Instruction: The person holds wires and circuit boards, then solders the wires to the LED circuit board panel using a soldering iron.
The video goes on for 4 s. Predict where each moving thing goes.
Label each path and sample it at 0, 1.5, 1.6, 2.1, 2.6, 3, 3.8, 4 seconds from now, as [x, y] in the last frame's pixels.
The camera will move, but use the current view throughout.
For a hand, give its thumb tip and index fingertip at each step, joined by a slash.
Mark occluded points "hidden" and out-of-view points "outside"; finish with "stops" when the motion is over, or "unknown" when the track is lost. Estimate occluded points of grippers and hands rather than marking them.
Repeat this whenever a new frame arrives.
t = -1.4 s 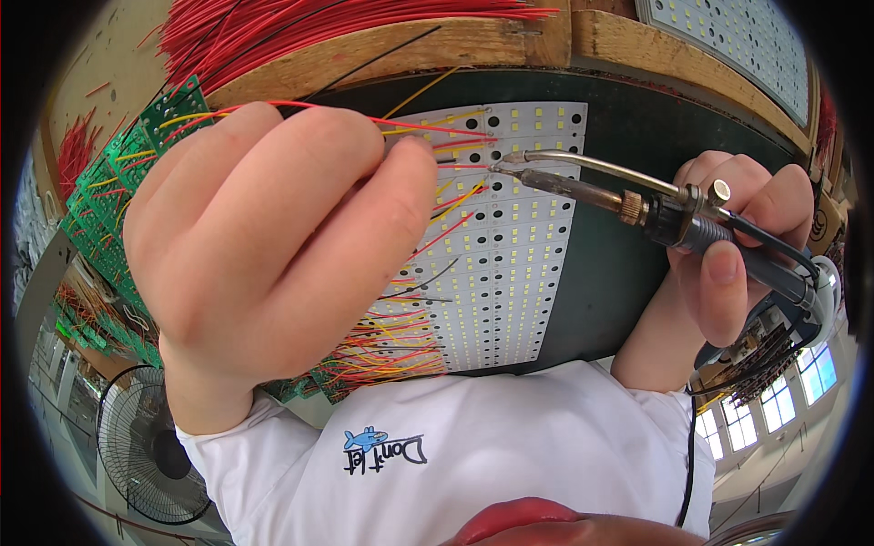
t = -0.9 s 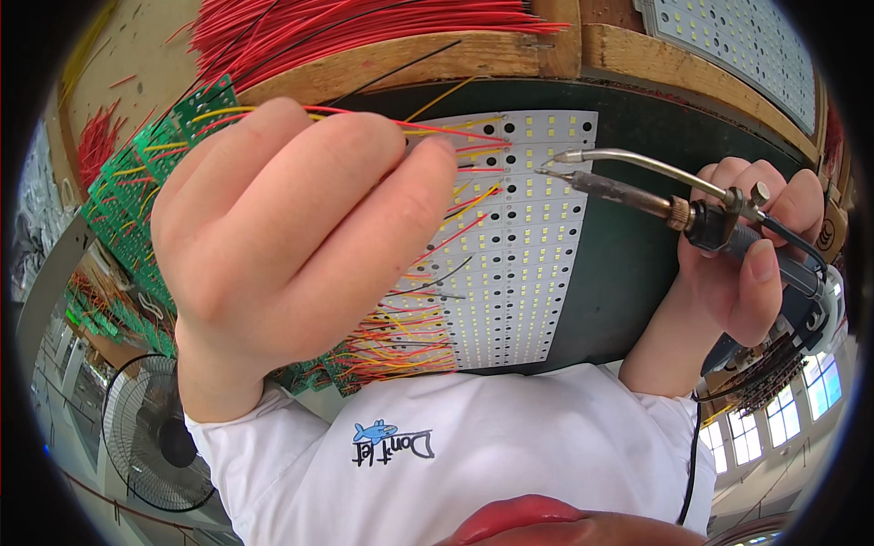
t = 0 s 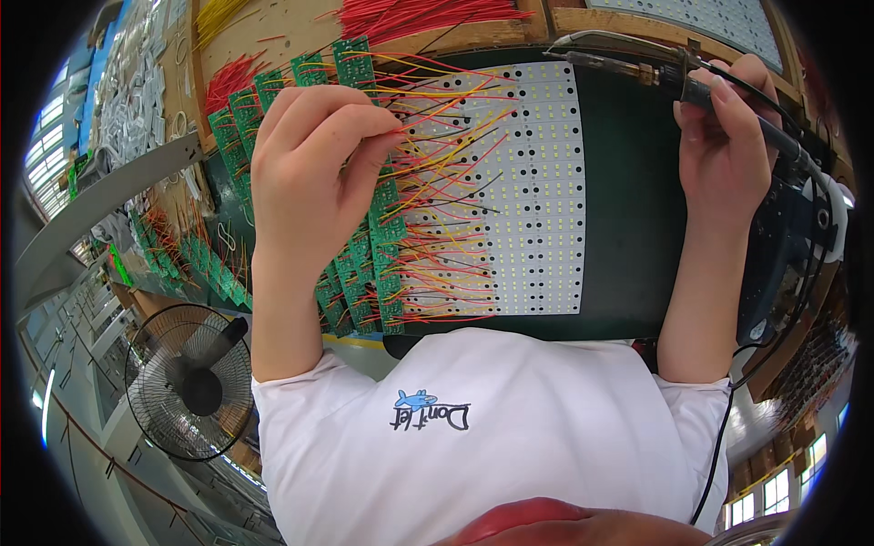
soldering iron with solder feed tube: [683, 85] [684, 115] [677, 117] [659, 139] [647, 137] [642, 134] [665, 144] [661, 145]
yellow wire: [451, 150] [462, 151] [480, 138] [492, 97] [493, 113] [496, 110] [510, 106] [494, 108]
red wire: [464, 169] hidden [480, 149] [493, 115] [496, 125] [498, 119] [510, 122] [511, 125]
left hand: [386, 129]/[387, 124] [424, 129]/[443, 125] [448, 131]/[454, 128] [464, 112]/[470, 99] [450, 119]/[462, 105] [455, 115]/[467, 101] [464, 138]/[491, 103] [463, 142]/[491, 113]
right hand: [726, 89]/[722, 90] [720, 116]/[729, 123] [710, 115]/[723, 125] [676, 135]/[709, 139] [667, 141]/[704, 138] [667, 139]/[702, 136] [693, 146]/[720, 144] [687, 149]/[719, 146]

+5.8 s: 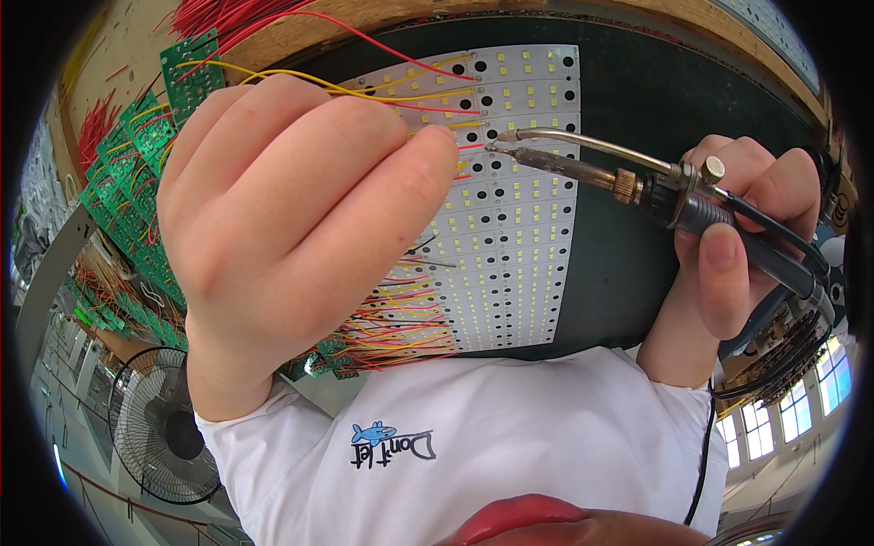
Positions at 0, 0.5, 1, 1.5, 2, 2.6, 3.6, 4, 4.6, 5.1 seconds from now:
soldering iron with solder feed tube: [671, 201] [671, 202] [693, 207] [695, 159] [691, 113] [703, 118] [709, 141] [705, 169] [688, 197] [662, 186]
green circuit board strip with wires: [195, 85] [195, 85] [195, 85] [195, 85] [262, 204] [214, 155] stops
red wire: [466, 146] [465, 148] [465, 149] [380, 146] hidden hidden hidden hidden hidden hidden
yellow wire: hidden hidden hidden [373, 208] [373, 208] [384, 199] [410, 152] [464, 220] [471, 159] [464, 154]
red wire: hidden hidden hidden [397, 216] [397, 216] [397, 216] [447, 176] [479, 229] [457, 214] [457, 214]
right hand: [705, 243]/[746, 213] [707, 242]/[747, 217] [726, 244]/[760, 219] [747, 188]/[759, 183] [743, 128]/[745, 114] [756, 141]/[753, 124] [766, 162]/[765, 144] [752, 178]/[763, 173] [726, 222]/[752, 204] [700, 214]/[739, 201]

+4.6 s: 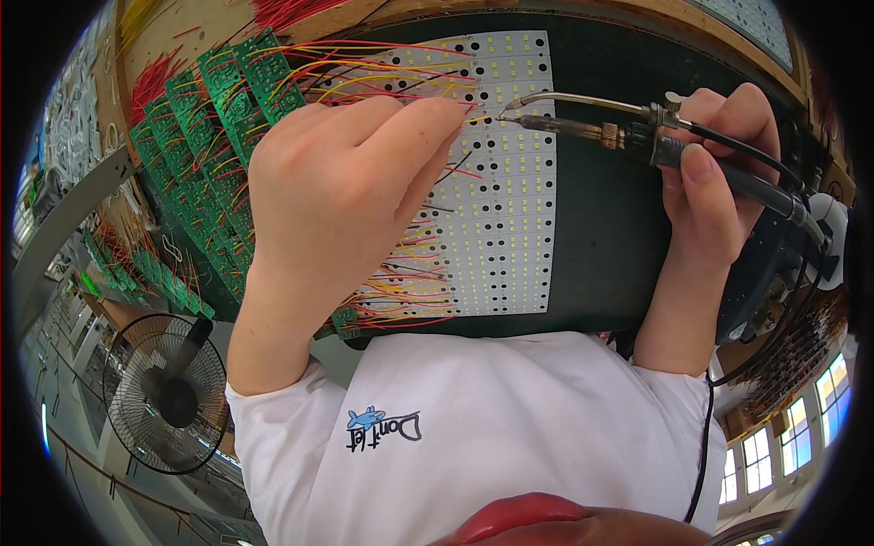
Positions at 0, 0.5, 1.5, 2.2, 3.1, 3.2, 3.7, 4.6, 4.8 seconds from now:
soldering iron with solder feed tube: [650, 143] [627, 138] [663, 141] [638, 157] [657, 154] [660, 141] [663, 103] stops
green circuit board strip with wires: [283, 98] [283, 98] [283, 98] [283, 98] [283, 98] [283, 98] [324, 154] [282, 94] [282, 94]
yellow wire: [471, 120] [466, 118] [424, 123] [424, 123] [424, 123] [424, 123] [424, 123] hidden hidden
red wire: [462, 171] [462, 171] [466, 180] [474, 131] [470, 138] [463, 136] hidden hidden hidden
yellow wire: hidden hidden hidden hidden hidden hidden [402, 166] [426, 132] [432, 119]
left hand: [435, 130]/[451, 117] [428, 132]/[441, 114] [428, 171]/[432, 159] [427, 150]/[450, 128] [424, 156]/[445, 134] [418, 156]/[439, 126] [305, 187]/[291, 189] [398, 171]/[391, 170] [406, 158]/[402, 153]
right hand: [684, 157]/[713, 149] [661, 154]/[699, 147] [702, 155]/[726, 148] [667, 175]/[709, 160] [693, 171]/[723, 160] [704, 152]/[721, 149] [708, 107]/[707, 96] [720, 121]/[715, 100] [722, 118]/[717, 95]

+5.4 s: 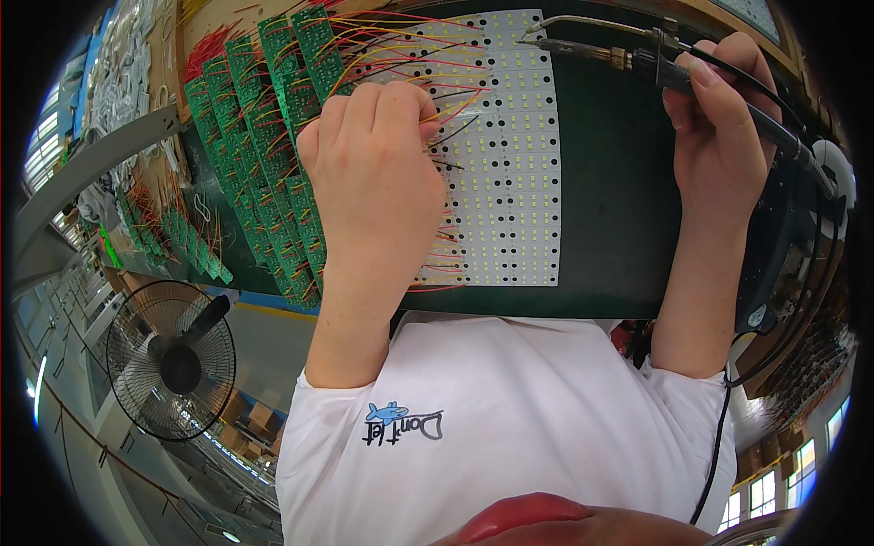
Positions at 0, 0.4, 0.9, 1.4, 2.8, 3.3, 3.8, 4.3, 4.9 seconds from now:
soldering iron with solder feed tube: [654, 68] [653, 99] [637, 112] [625, 111] [640, 122] [626, 119] [645, 115] [633, 109] [626, 110]
yellow wire: [457, 108] [473, 110] [476, 107] [477, 106] [494, 105] [494, 105] [494, 105] [485, 103] [498, 107]
red wire: [462, 93] [469, 123] [473, 128] [473, 128] [495, 118] [493, 117] [489, 115] stops
left hand: [414, 121]/[423, 119] [439, 121]/[440, 128] [443, 114]/[435, 122] [443, 113]/[435, 118] [452, 121]/[454, 113] [452, 121]/[457, 113] [452, 118]/[454, 111] [461, 98]/[466, 84] [471, 99]/[476, 88]
right hand: [706, 76]/[707, 71] [690, 96]/[714, 107] [664, 117]/[702, 108] [648, 113]/[692, 109] [667, 126]/[703, 115] [647, 122]/[693, 116] [677, 115]/[706, 112] [668, 113]/[698, 110] [656, 113]/[693, 107]

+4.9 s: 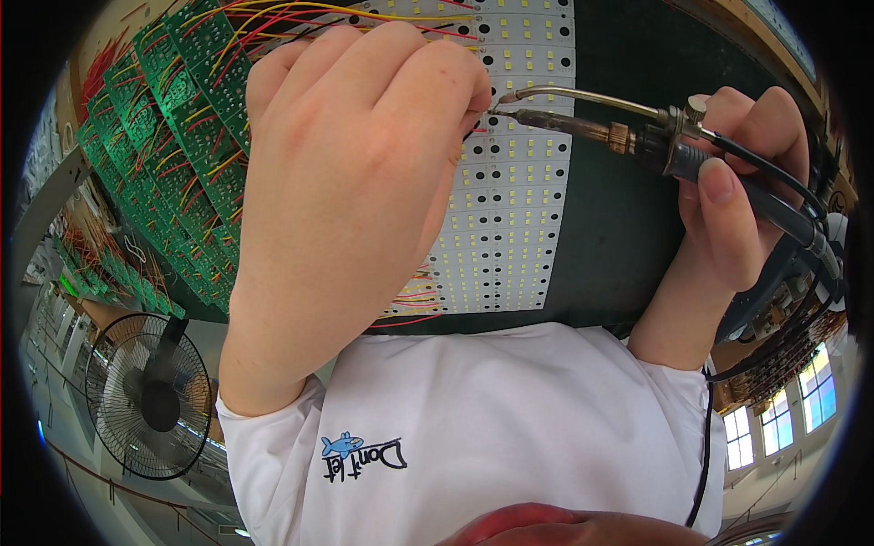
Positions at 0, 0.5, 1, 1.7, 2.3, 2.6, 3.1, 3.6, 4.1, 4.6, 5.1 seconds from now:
soldering iron with solder feed tube: [664, 150] [687, 139] [687, 99] [675, 58] [710, 35] [721, 48] [816, 182] [793, 205] [742, 145] [809, 222] [764, 110]
green circuit board strip with wires: [221, 75] [221, 75] [264, 139] [208, 102] [220, 211] stops
green circuit board strip with wires: hidden hidden [145, 287] [145, 287] [145, 287] [133, 248] [125, 260] [171, 387] [351, 278] [332, 309] [332, 309]
white rubber band: hidden hidden hidden hidden hidden [138, 203] [132, 224] [239, 452] [596, 349] [596, 349] [524, 379]
left hand: [449, 108]/[458, 95] [446, 110]/[450, 97] [246, 134]/[238, 146] [199, 74]/[198, 81] [128, 260]/[128, 263] [158, 259]/[142, 259] [126, 268]/[131, 261] [186, 399]/[183, 386] [337, 294]/[330, 290] [552, 318]/[559, 318] [509, 316]/[505, 319]
right hand: [709, 179]/[740, 164] [742, 159]/[756, 156] [737, 107]/[745, 121] [716, 53]/[730, 76] [734, 35]/[753, 67] [745, 44]/[762, 78] unknown

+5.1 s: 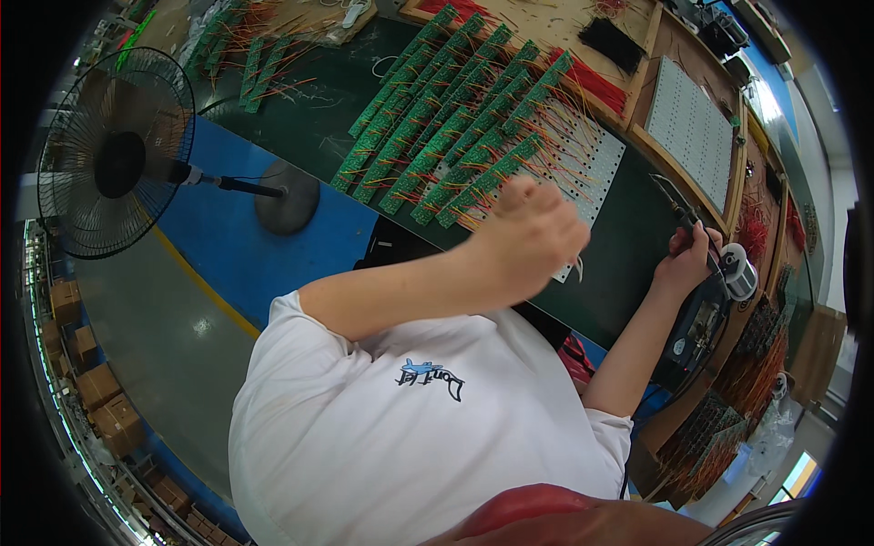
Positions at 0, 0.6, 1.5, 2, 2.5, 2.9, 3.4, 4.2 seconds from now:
soldering iron with solder feed tube: [686, 218] [683, 214] [677, 216] [675, 217] [677, 220] [670, 222] [674, 238] [669, 215]
green circuit board strip with wires: [492, 180] [492, 180] [491, 157] stops
yellow wire: hidden hidden hidden [546, 139] [561, 113] [577, 146] [566, 115] [579, 161]
left hand: [561, 252]/[562, 248] [492, 148]/[468, 140] [492, 127]/[474, 125] [525, 120]/[526, 107] [528, 109]/[534, 101] [566, 139]/[576, 134] [565, 121]/[561, 113] [568, 139]/[571, 144]
right hand: [698, 223]/[701, 232] [696, 219]/[698, 228] [693, 221]/[694, 229] [691, 224]/[691, 231] [694, 227]/[693, 236] [687, 233]/[689, 236] [692, 248]/[690, 243] [692, 224]/[690, 222]

